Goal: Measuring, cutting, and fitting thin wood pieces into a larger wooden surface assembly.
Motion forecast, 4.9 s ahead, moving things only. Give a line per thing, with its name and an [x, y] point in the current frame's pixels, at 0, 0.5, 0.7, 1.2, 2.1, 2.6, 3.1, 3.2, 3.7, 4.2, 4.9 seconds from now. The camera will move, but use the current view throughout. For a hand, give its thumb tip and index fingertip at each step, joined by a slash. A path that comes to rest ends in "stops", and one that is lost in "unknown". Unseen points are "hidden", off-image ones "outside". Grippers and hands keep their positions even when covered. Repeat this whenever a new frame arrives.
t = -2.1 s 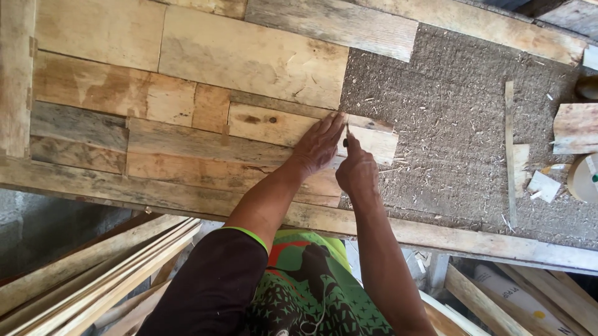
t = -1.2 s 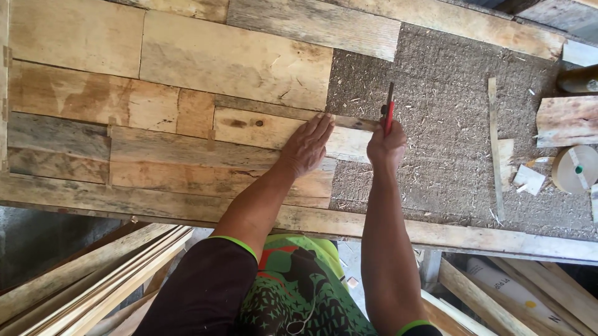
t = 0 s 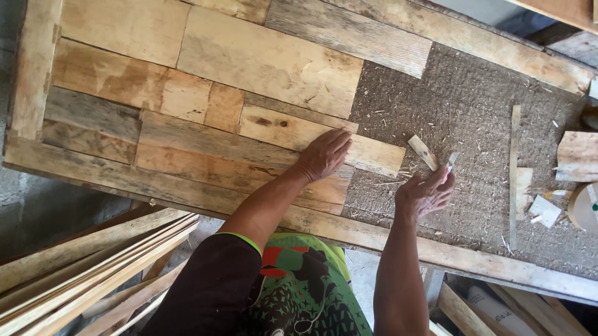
red utility knife: [448, 168] [436, 182] [436, 182] [436, 182] [436, 182] [434, 180] [431, 180] [430, 176] [440, 162] [430, 155] [398, 192]
small narrow veneer offcut: [422, 152] [422, 152] [422, 152] [422, 152] [422, 152] [422, 152] [422, 152] [422, 152] [422, 152] [420, 151] [387, 186]
left hand: [345, 155]/[349, 138] [306, 130]/[289, 102] [304, 131]/[287, 102] [301, 129]/[286, 101] [298, 128]/[286, 98] [305, 128]/[290, 98] [301, 129]/[284, 97] [298, 131]/[281, 98] [330, 201]/[321, 173] [385, 215]/[375, 186] [350, 251]/[352, 235]
right hand: [418, 174]/[446, 167] [372, 165]/[390, 147] [341, 154]/[359, 131] [329, 146]/[349, 123] [328, 146]/[348, 123] [396, 177]/[426, 164] [409, 189]/[442, 183] [408, 186]/[440, 180] [428, 168]/[441, 164] [419, 160]/[429, 159] [388, 199]/[396, 197]

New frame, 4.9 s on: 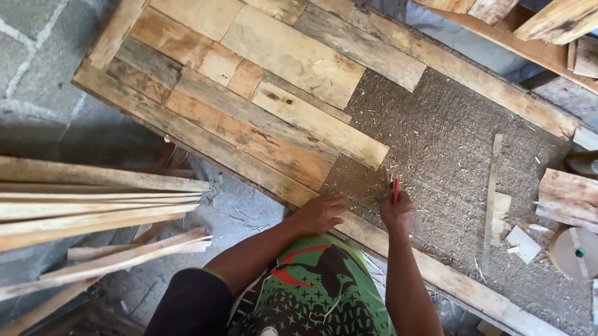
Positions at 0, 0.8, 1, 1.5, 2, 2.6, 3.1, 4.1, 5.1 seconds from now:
red utility knife: [396, 189] [393, 204] [385, 203] [421, 214] [582, 272] [570, 249] [567, 269] [541, 253] [556, 257]
small narrow veneer offcut: [387, 180] [384, 193] [373, 193] [402, 198] [418, 185] stops
roll of brown paper tape: [577, 253] [577, 253] [577, 253] [577, 253] [577, 253] [574, 251] [564, 255] [537, 264] [537, 264]
short strip of brown paper tape: hidden hidden hidden hidden hidden hidden hidden [492, 220] [505, 230]
left hand: [340, 225]/[345, 211] [278, 206]/[280, 199] [280, 208]/[283, 200] [311, 215]/[313, 205] [444, 248]/[444, 230] [504, 240]/[511, 233] [495, 224]/[505, 223] [474, 217]/[475, 214] [498, 234]/[499, 232]
right hand: [386, 194]/[395, 196] [387, 207]/[394, 215] [381, 207]/[388, 212] [402, 216]/[419, 212] [540, 267]/[559, 273] [535, 249]/[569, 247] [533, 265]/[559, 260] [507, 248]/[507, 239] [525, 258]/[519, 251]

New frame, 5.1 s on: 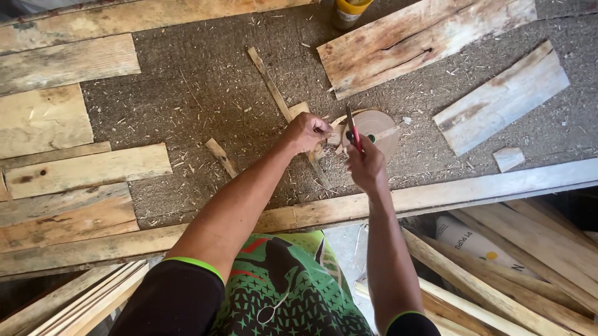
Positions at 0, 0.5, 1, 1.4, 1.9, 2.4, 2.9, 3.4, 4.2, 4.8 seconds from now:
red utility knife: [354, 133] [345, 152] [335, 151] [383, 84] outside outside [266, 61] [242, 104] [271, 159] [247, 186]
small narrow veneer offcut: [221, 158] [221, 158] [221, 158] [221, 158] [224, 160] [267, 180] [238, 198] stops
yellow cylindrical container: [351, 9] [351, 9] [351, 9] [351, 9] outside outside [272, 77] [255, 111] [264, 109] [264, 109]
short strip of brown paper tape: [331, 127] [326, 133] [328, 134] hidden hidden hidden [243, 198] [241, 205] [233, 183] [248, 135]
left hand: [325, 136]/[329, 131] [327, 143]/[336, 132] [324, 146]/[340, 132] [262, 150]/[254, 130] [237, 174]/[224, 152] [272, 188]/[274, 186] [237, 191]/[237, 187] [234, 195]/[232, 192] [223, 183]/[213, 167] [227, 133]/[223, 112]
right hand: [352, 145]/[349, 139] [349, 161]/[349, 153] [342, 160]/[346, 160] [370, 97]/[381, 87] [341, 20]/outside [339, 8]/outside [264, 89]/[274, 53] [247, 129]/[255, 88] [278, 164]/[288, 148] [268, 138]/[266, 133]

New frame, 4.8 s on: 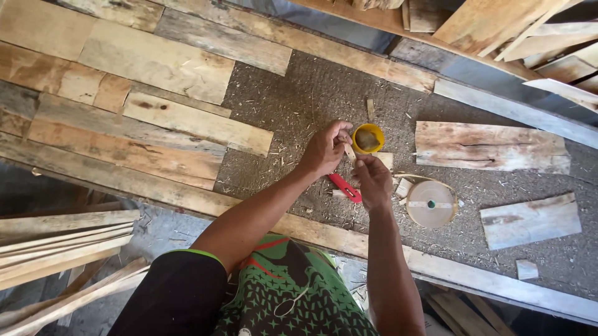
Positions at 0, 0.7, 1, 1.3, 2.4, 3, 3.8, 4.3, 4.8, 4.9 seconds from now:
yellow cylindrical container: [367, 140] [362, 139] [360, 138] stops
short strip of brown paper tape: [349, 152] [354, 135] [358, 137] [370, 150] [368, 150] [366, 147] [363, 146] [355, 137] [344, 126] [353, 127]
left hand: [341, 143]/[349, 127] [358, 135]/[330, 124] [364, 139]/[336, 138] [361, 138]/[330, 136] [359, 136]/[336, 139] [358, 124]/[350, 119] [351, 141]/[351, 133] [351, 135]/[350, 124] [341, 124]/[335, 116] [348, 126]/[342, 119]
right hand: [358, 162]/[356, 158] [369, 146]/[381, 144] [370, 147]/[381, 145] [382, 151]/[392, 148] [374, 151]/[382, 146] [375, 149]/[385, 140] [382, 152]/[388, 142] [363, 159]/[356, 140] [364, 164]/[374, 136] [367, 161]/[392, 135]

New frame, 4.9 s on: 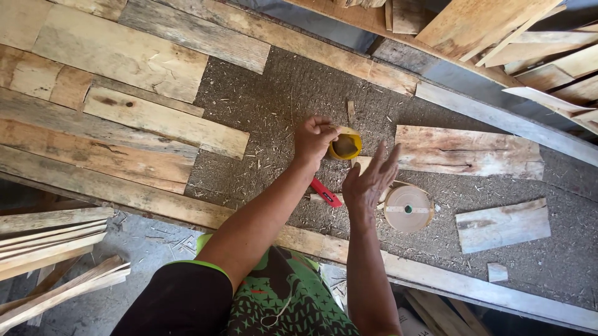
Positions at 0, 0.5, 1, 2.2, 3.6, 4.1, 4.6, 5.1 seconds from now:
red utility knife: [323, 191] [323, 191] [323, 191] [311, 180] [215, 195] [126, 184] [87, 130] [27, 57]
short strip of brown paper tape: [342, 131] [345, 143] [342, 142] [253, 189] [116, 206] [139, 198] [111, 156] [90, 105]
left hand: [338, 129]/[331, 121] [336, 137]/[333, 129] [331, 137]/[328, 129] [245, 186]/[232, 171] [123, 205]/[113, 191] [139, 202]/[134, 186] [113, 158]/[109, 147] [96, 112]/[95, 108]
right hand: [357, 166]/[382, 142] [344, 164]/[341, 139] [352, 169]/[353, 137] [321, 189]/[328, 176] [230, 201]/[234, 205] [144, 198]/[150, 184] [115, 156]/[121, 145] [78, 88]/[87, 77]

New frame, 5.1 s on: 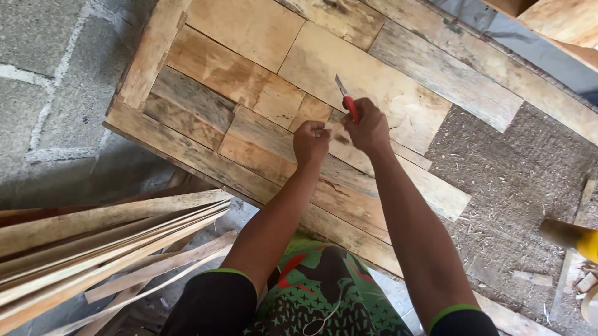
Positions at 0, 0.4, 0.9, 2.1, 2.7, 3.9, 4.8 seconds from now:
red utility knife: [349, 103] [341, 96] [339, 95] [353, 96] [346, 104] [363, 129] [351, 130]
right hand: [343, 119]/[352, 108] [341, 112]/[349, 100] [338, 111]/[346, 99] [342, 110]/[354, 103] [337, 122]/[357, 106] [364, 138]/[367, 122] [357, 141]/[356, 127]

